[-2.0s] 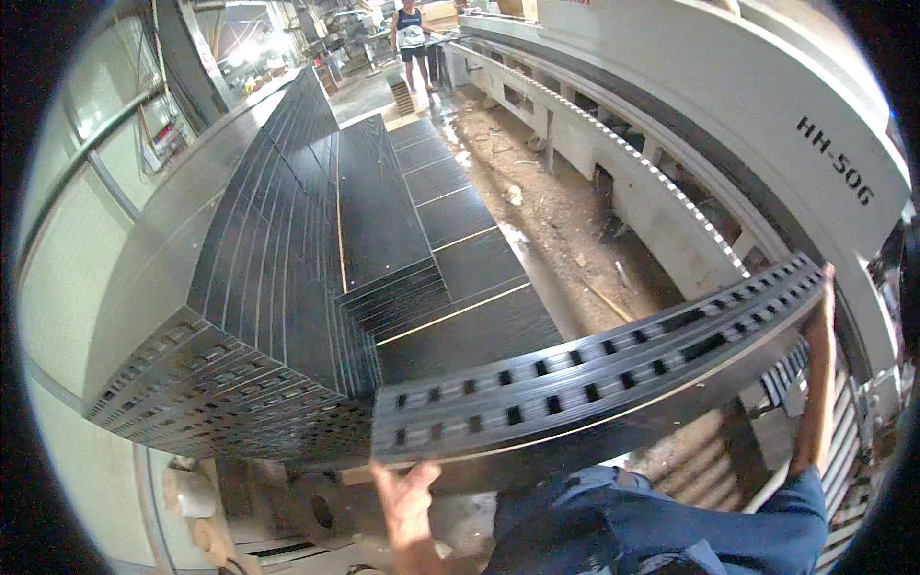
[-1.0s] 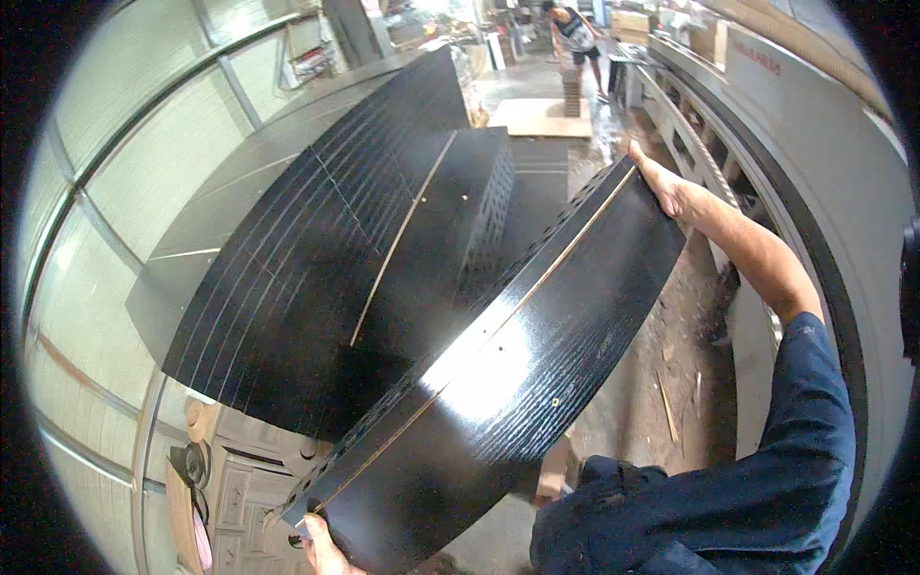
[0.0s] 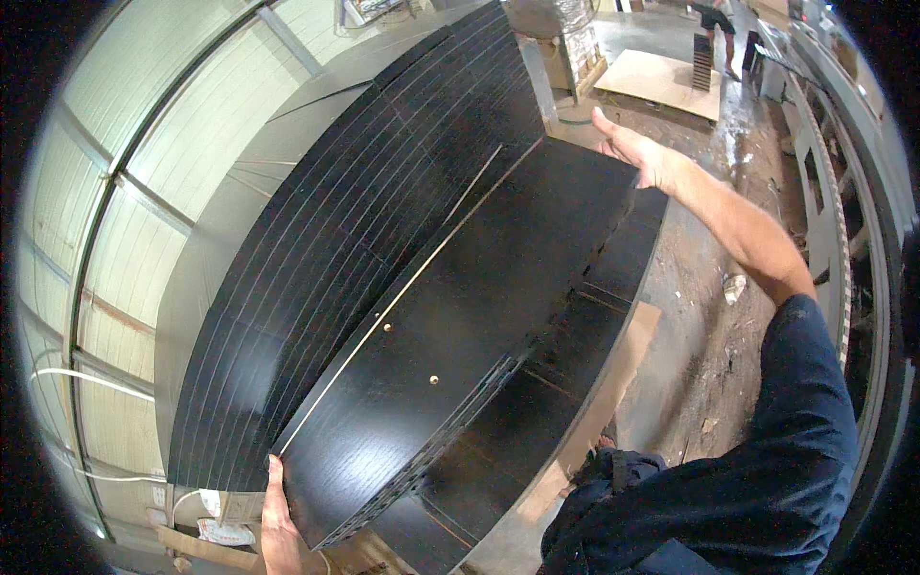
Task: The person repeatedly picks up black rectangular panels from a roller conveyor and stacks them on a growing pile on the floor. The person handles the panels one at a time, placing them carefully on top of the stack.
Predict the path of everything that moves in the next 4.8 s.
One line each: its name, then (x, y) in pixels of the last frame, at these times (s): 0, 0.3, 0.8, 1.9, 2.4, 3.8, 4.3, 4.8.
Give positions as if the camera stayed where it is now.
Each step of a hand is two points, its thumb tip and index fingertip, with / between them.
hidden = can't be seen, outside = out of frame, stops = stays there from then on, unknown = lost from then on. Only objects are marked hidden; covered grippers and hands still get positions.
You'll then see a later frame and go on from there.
bundle of black grooved panels: (431, 345) (440, 331) (431, 277) (411, 297) (416, 301) (430, 244) stops
left hand: (271, 453)/(296, 458) (271, 486)/(287, 468) (288, 466)/(302, 453) (367, 483)/(344, 478) (290, 495)/(290, 474) outside outside outside
right hand: (596, 107)/(576, 157) (659, 140)/(603, 150) (596, 98)/(566, 114) (567, 101)/(545, 117) (548, 95)/(533, 106) (495, 458)/(473, 463) outside outside

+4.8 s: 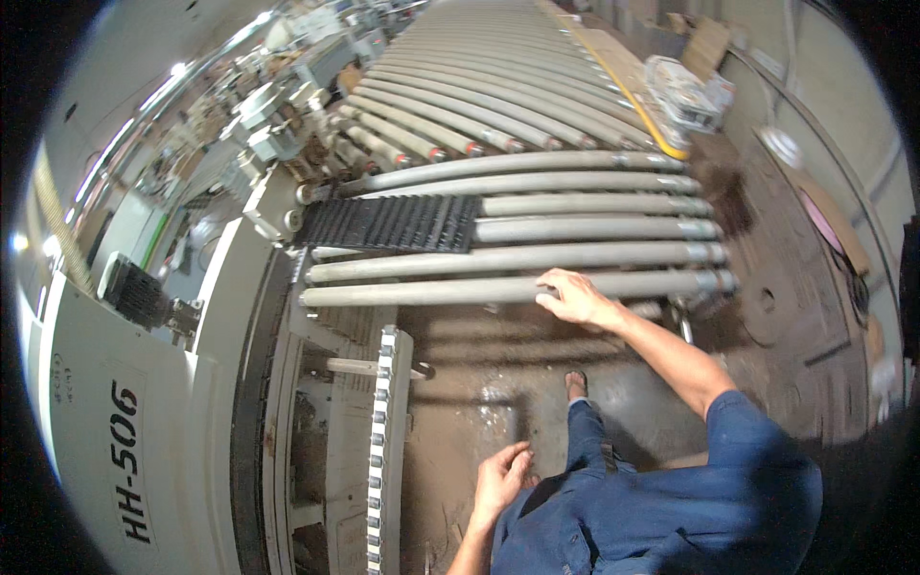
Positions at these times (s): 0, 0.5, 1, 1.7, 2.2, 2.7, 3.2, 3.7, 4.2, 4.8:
black grooved rectangular panel: (388, 223) (390, 216) (499, 223) (585, 188) (586, 188) (580, 200) (576, 200) (573, 201) (573, 205) (573, 194)
left hand: (526, 454)/(528, 446) (536, 360)/(532, 358) (584, 326)/(593, 326) (552, 316)/(556, 320) (565, 307)/(572, 312) (560, 373)/(565, 375) (610, 440)/(614, 446) (604, 447)/(612, 439) (612, 452)/(622, 441) (612, 455)/(623, 447)
right hand: (541, 298)/(540, 283) (473, 243)/(469, 225) (609, 304)/(608, 278) (588, 312)/(592, 301) (583, 264)/(578, 229) (578, 247)/(567, 218) unknown

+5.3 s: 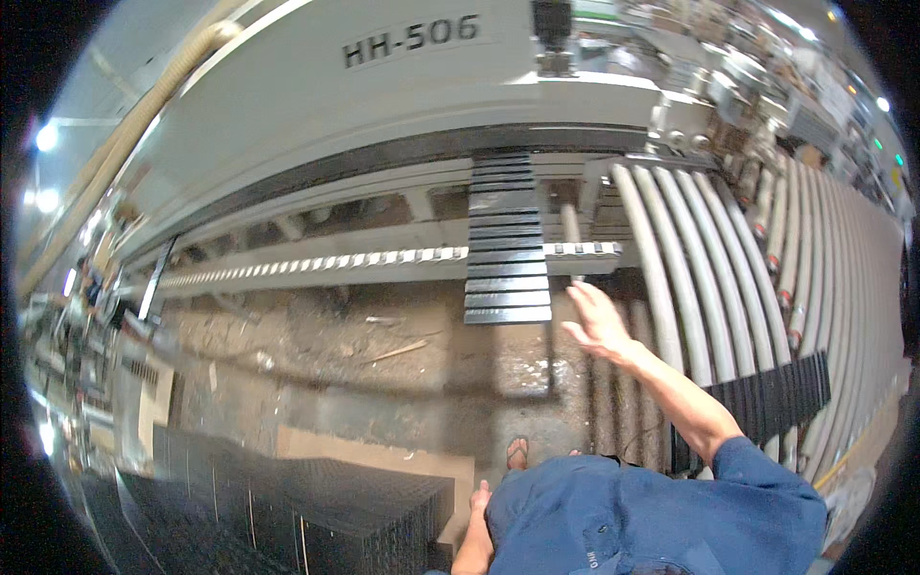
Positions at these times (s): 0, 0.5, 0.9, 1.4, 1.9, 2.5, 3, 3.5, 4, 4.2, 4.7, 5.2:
black grooved rectangular panel: (506, 237) (571, 234) (615, 229) (666, 229) (702, 234) (689, 298) (728, 348) (769, 399) (764, 411) stops
left hand: (486, 478)/(486, 494) (474, 473)/(480, 481) (470, 445)/(474, 453) (469, 441)/(472, 451) (504, 440)/(504, 450) (585, 373)/(589, 362) (605, 410)/(640, 397) (641, 428)/(688, 399) (650, 436)/(691, 408) (650, 435)/(692, 407) (657, 429)/(695, 400) (658, 429)/(694, 399)
right hand: (569, 325)/(574, 288) (564, 328)/(578, 292) (617, 327)/(630, 292) (669, 325)/(680, 291) (694, 322)/(707, 295) (598, 386)/(615, 358) (739, 335)/(730, 330) (776, 411)/(772, 404) (764, 429)/(772, 434) (760, 428)/(771, 436) (761, 428)/(775, 431) (751, 439)/(765, 443)

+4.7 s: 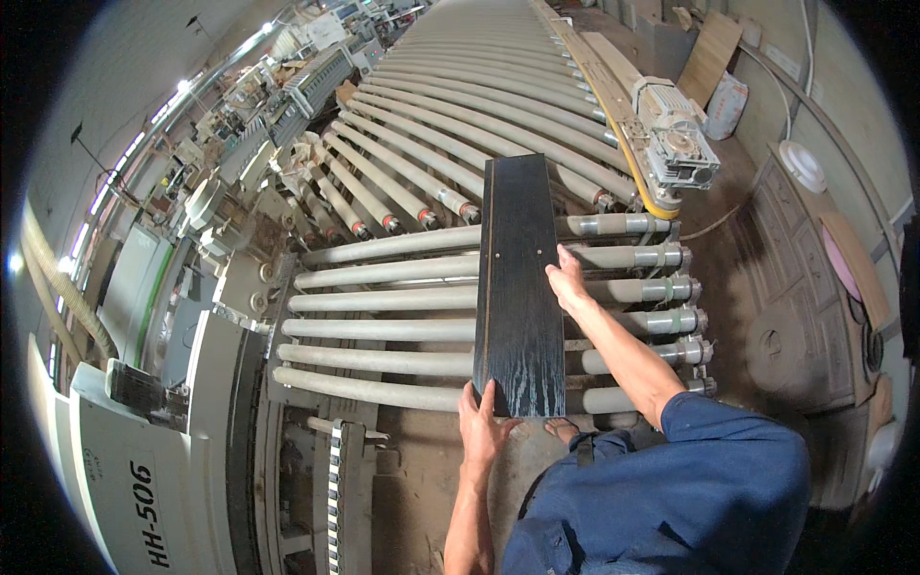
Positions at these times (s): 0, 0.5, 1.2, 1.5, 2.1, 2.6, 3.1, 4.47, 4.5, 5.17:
black grooved rectangular panel: (519, 280) (520, 281) (519, 283) (519, 288) (530, 297) (521, 277) stops
black grooved rectangular panel: outside outside outside outside outside outside (290, 538) (326, 398) (332, 401) (390, 409)
left hand: (515, 422)/(490, 383) (515, 421)/(489, 382) (512, 418)/(486, 382) (512, 412)/(469, 395) (483, 447)/(476, 438) unknown
right hand: (549, 270)/(558, 245) (556, 290)/(567, 265) (555, 289)/(564, 268) (558, 287)/(567, 266) (523, 283)/(527, 252) (394, 473)/(364, 454) (407, 479)/(376, 465) (420, 449)/(411, 429) (421, 464)/(414, 446) (451, 390)/(464, 349)

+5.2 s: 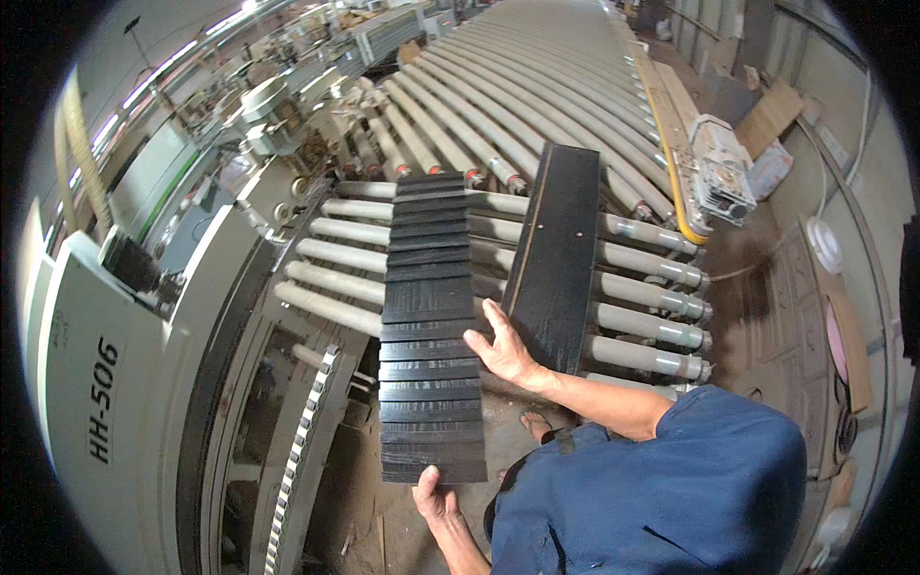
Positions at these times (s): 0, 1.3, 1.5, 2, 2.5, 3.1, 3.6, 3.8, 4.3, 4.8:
black grooved rectangular panel: (430, 319) (553, 248) (550, 256) stops
black grooved rectangular panel: outside outside outside outside outside outside outside outside outside (272, 466)
left hand: (434, 472)/(421, 447) (531, 371)/(530, 375) (535, 369)/(535, 377) (457, 479)/(461, 477) (521, 529)/(536, 526) (533, 522)/(550, 522) (532, 521)/(548, 520) (532, 519)/(548, 519) (535, 518)/(550, 518) (526, 527)/(538, 532)
right hand: (467, 337)/(487, 304) (573, 266)/(596, 243) (578, 263)/(602, 242) (514, 239)/(520, 210) (369, 358)/(352, 330) (371, 380)/(351, 354) (380, 404)/(358, 382) (370, 438)/(345, 418) (359, 501)/(329, 489) (371, 495)/(344, 475)

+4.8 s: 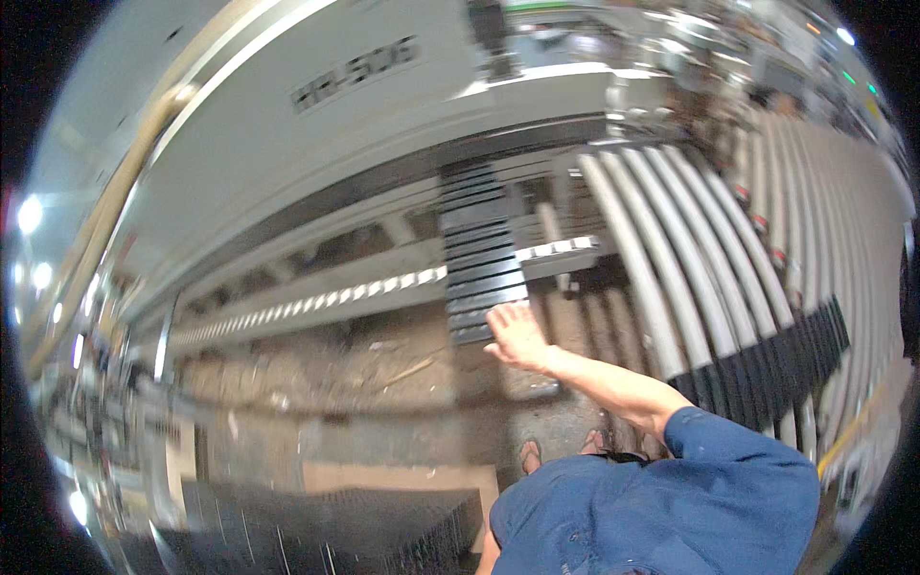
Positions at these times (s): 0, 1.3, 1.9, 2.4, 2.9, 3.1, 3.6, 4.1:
black grooved rectangular panel: (480, 252) (670, 211) (708, 209) (668, 270) (763, 346) (766, 382) (860, 398) (844, 375)
left hand: (506, 489)/(503, 501) (518, 463)/(509, 472) (510, 460)/(500, 467) (569, 354)/(579, 352) (616, 400)/(632, 371) (628, 426)/(661, 406) (654, 458)/(673, 399) (673, 419)/(667, 369)
right hand: (490, 349)/(495, 316) (652, 306)/(654, 272) (680, 300)/(689, 270) (581, 381)/(598, 361) (717, 290)/(690, 290) (699, 315)/(696, 311) (782, 387)/(782, 373) (784, 404)/(793, 410)

